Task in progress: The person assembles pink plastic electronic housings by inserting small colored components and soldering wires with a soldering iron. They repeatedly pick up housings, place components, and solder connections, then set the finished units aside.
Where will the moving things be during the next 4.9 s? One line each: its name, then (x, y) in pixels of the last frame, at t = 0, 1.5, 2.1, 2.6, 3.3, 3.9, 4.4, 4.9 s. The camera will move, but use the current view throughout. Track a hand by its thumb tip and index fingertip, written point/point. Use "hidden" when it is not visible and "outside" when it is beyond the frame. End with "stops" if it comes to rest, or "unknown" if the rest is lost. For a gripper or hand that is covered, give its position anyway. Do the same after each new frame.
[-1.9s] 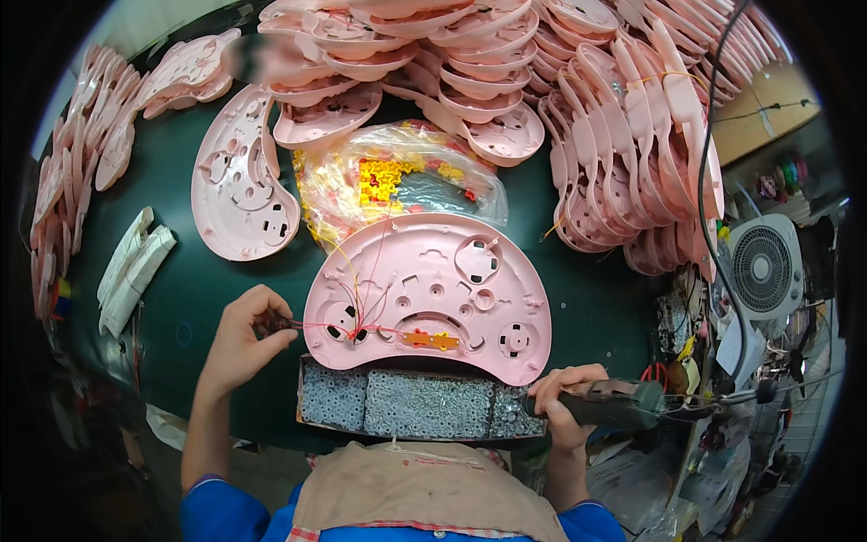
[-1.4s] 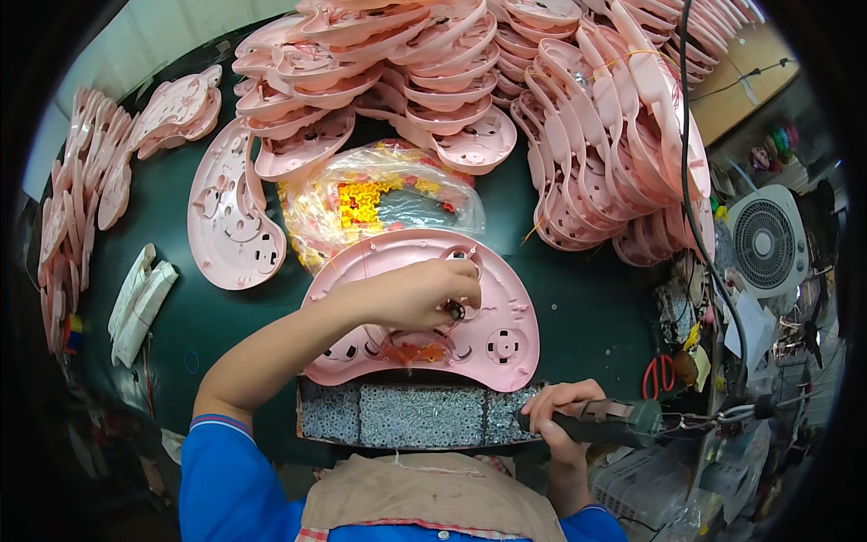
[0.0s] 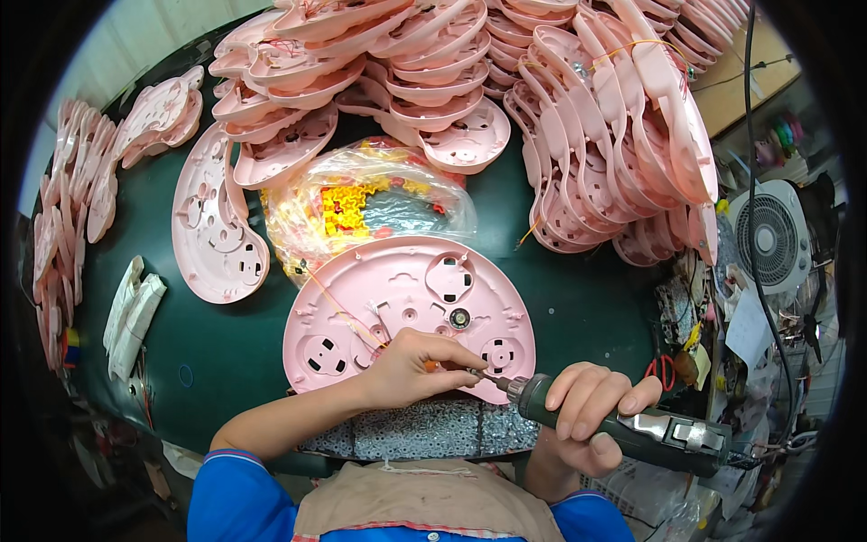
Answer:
dark green electric screwdriver: (616, 423) (598, 385) (602, 401) (573, 355) (631, 342) (666, 325) stops
orange circuit board with wires: (428, 364) hidden hidden hidden (411, 363) stops
left hand: (468, 383)/(482, 369) (458, 357)/(445, 344) (463, 375)/(457, 359) (457, 352)/(442, 326) (370, 328)/(379, 312) (394, 379)/(406, 365) (346, 390)/(346, 380) (386, 338)/(383, 331)
right hand: (592, 442)/(632, 401) (553, 391)/(593, 350) (563, 409)/(605, 368) (506, 335)/(541, 309) (599, 331)/(626, 293) (409, 387)/(406, 374) (458, 319)/(455, 315) (427, 321)/(422, 314)

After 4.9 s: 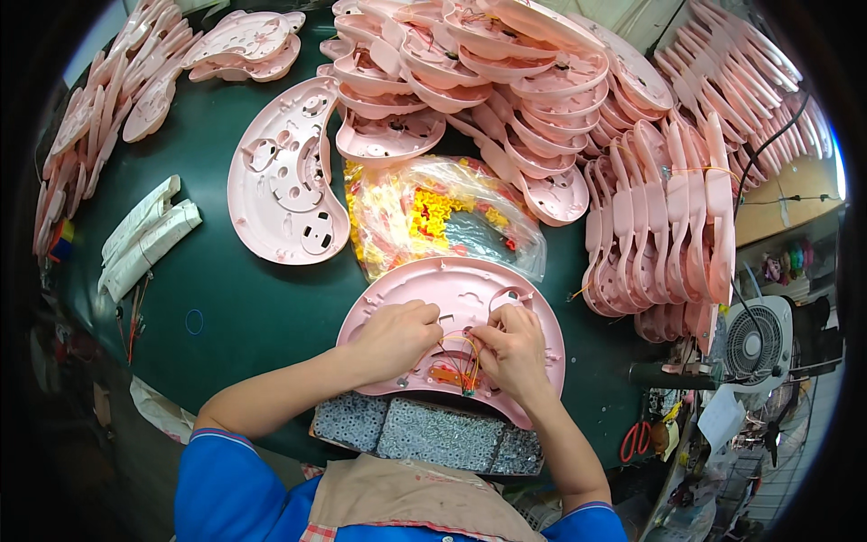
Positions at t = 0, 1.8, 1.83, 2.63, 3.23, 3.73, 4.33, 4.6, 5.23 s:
pink plastic housing: (452, 332) (452, 332) (452, 332) (457, 335) outside (556, 9) stops
pink plastic housing: (282, 173) (282, 173) (282, 173) (282, 173) (288, 167) (417, 241) (467, 332) stops
left hand: (435, 346)/(433, 339) (448, 344)/(460, 332) (443, 342)/(457, 329) (348, 333)/(332, 290) (284, 237)/(297, 231) (284, 284)/(297, 263) (390, 278)/(396, 265) (427, 238)/(436, 223) (443, 340)/(459, 330)
right hand: (477, 342)/(476, 333) (491, 360)/(492, 351) (491, 366)/(491, 354) (559, 369)/(565, 353) (591, 38)/(594, 35) (623, 252)/(575, 235) (530, 267)/(529, 255) (498, 240)/(498, 227) (514, 255)/(513, 245)

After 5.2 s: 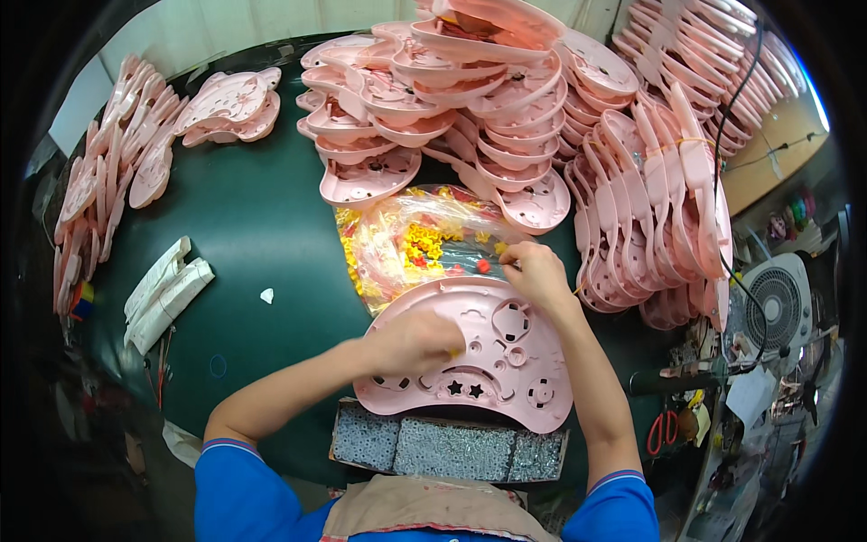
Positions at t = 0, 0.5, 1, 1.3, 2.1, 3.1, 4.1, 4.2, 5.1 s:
yellow star button: (454, 354) (458, 391) stops
red star button: (482, 266) (481, 320) (479, 368) (477, 391) stops
left hand: (444, 360)/(457, 349) (439, 396)/(446, 392) (442, 397)/(454, 395) (448, 398)/(454, 394) (422, 443)/(424, 436) (415, 445)/(419, 438) (447, 394)/(448, 389) (449, 395)/(446, 391) (453, 431)/(454, 420)
right hand: (506, 269)/(504, 259) (459, 278)/(463, 271) (488, 321)/(485, 314) (488, 391)/(484, 384) (479, 397)/(480, 390) (484, 388)/(484, 383) (481, 390)/(489, 386) (491, 395)/(498, 390) (660, 384)/(691, 360)

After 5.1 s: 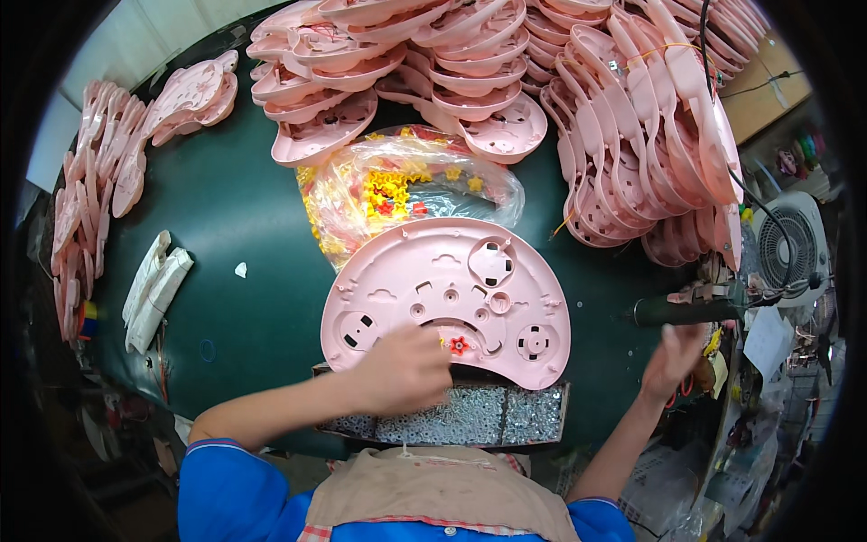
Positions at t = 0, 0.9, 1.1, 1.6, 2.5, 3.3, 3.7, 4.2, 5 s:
dark green electric screwdriver: (683, 310) (564, 468) (546, 468) (580, 420) (624, 404) (619, 417) (600, 427) (567, 389) (564, 376)
orange circuit board with wires: (163, 355) (163, 355) (163, 355) (163, 355) (263, 313) (223, 264) (460, 344) stops
left hand: (436, 392)/(435, 380) (445, 419)/(431, 408) (447, 419)/(434, 408) (306, 336)/(283, 311) (258, 330)/(252, 323) (239, 282)/(243, 254) (451, 351)/(450, 336) stops
right hand: (670, 331)/(703, 303) (503, 478)/(534, 438) (499, 479)/(526, 436) (548, 405)/(575, 363) (593, 385)/(621, 345) (571, 399)/(615, 358) (543, 407)/(589, 367) (506, 367)/(548, 338) (498, 361)/(533, 332)

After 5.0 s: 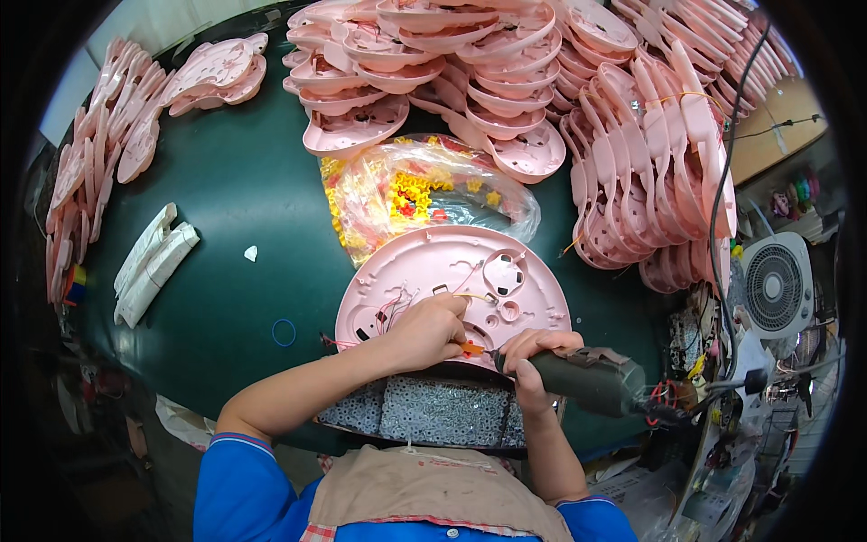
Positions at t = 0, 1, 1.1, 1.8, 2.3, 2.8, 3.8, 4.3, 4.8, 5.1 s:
dark green electric screwdriver: (576, 375) (557, 426) (575, 438) (599, 436) (569, 390) (554, 373) (576, 435) (566, 428) (558, 383) (533, 359)
orange circuit board with wires: (467, 348) (457, 348) (457, 348) (457, 348) (456, 350) (452, 347) stops
left hand: (456, 355)/(458, 344) (451, 406)/(453, 397) (453, 404)/(458, 394) (461, 409)/(459, 397) (444, 384)/(429, 345) (443, 376)/(436, 342) (442, 409)/(435, 401) (438, 402)/(440, 385) (387, 350)/(371, 312) (324, 337)/(325, 313)
right hand: (512, 362)/(546, 336) (496, 424)/(506, 424) (513, 442)/(538, 417) (553, 451)/(591, 404) (495, 374)/(538, 341) (491, 363)/(526, 337) (525, 456)/(562, 406) (511, 446)/(549, 397) (476, 374)/(515, 333) (455, 352)/(486, 318)

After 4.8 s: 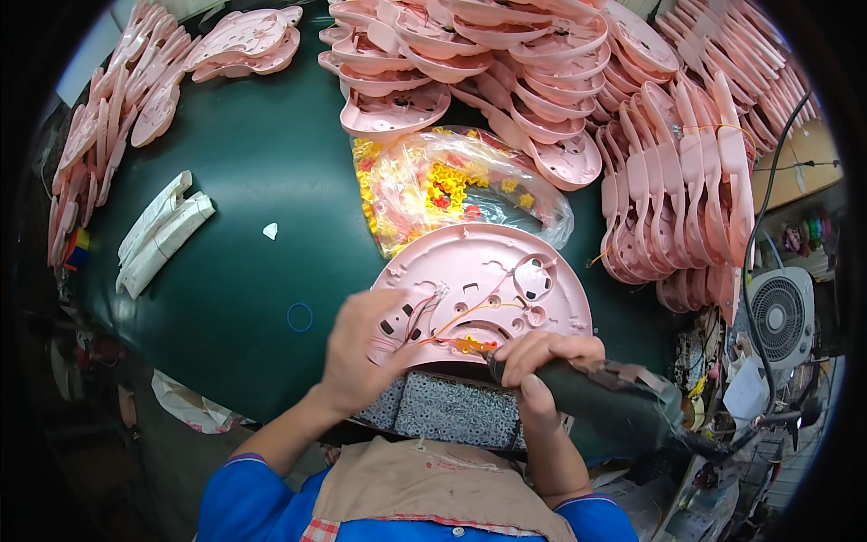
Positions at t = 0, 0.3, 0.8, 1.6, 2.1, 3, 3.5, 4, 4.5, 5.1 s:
dark green electric screwdriver: (592, 394) (565, 368) (586, 392) (554, 362) (556, 331) (650, 451) (668, 424) (671, 421) (674, 426) (640, 355)
orange circuit board with wires: (475, 346) (475, 346) (470, 345) (461, 341) (463, 347) (489, 349) (514, 320) stops
left hand: (414, 345)/(403, 305) (344, 326)/(348, 301) (442, 360)/(442, 341) (340, 326)/(342, 306) (344, 333)/(350, 328) (519, 326)/(531, 317) (531, 375)/(546, 355) (535, 379)/(536, 369) (539, 376)/(539, 363) (522, 442)/(522, 437)
right hand: (512, 379)/(556, 342) (489, 355)/(523, 323) (520, 378)/(564, 339) (482, 346)/(515, 321) (486, 331)/(510, 297) (606, 438)/(641, 413) (642, 423)/(670, 389) (657, 433)/(682, 396) (657, 432)/(684, 396) (598, 328)/(628, 309)

